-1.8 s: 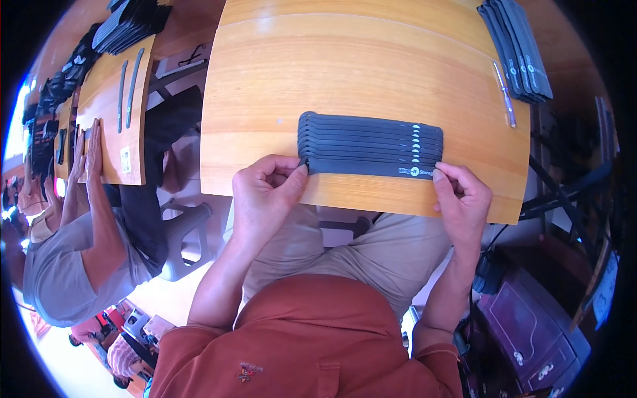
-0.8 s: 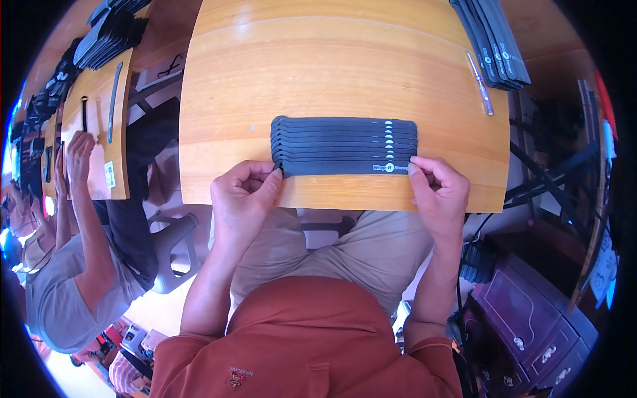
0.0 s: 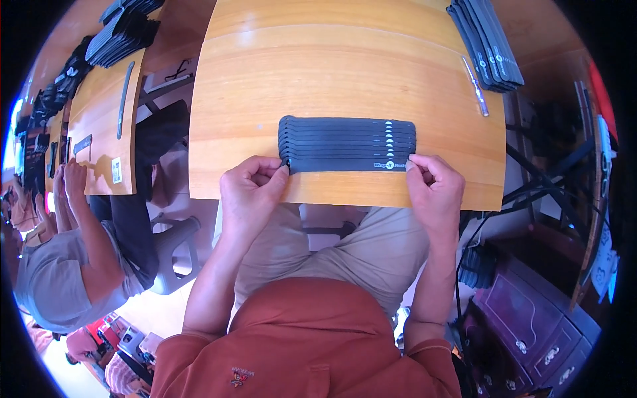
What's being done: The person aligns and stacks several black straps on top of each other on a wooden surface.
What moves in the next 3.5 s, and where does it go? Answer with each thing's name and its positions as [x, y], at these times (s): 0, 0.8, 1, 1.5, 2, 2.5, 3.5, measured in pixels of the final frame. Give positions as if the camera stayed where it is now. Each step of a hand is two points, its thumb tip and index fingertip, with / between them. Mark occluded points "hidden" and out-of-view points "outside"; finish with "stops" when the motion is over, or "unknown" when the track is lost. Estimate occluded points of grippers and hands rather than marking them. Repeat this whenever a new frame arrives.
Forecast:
left hand: [283, 169]/[281, 168] [281, 166]/[277, 166] [283, 167]/[279, 159] [316, 185]/[313, 154] [306, 199]/[298, 153] [290, 196]/[277, 151] [293, 150]/[280, 130]
right hand: [412, 164]/[412, 159] [411, 162]/[412, 158] [411, 160]/[412, 156] [398, 169]/[401, 154] [391, 188]/[402, 161] [346, 191]/[361, 155] [354, 179]/[372, 145]

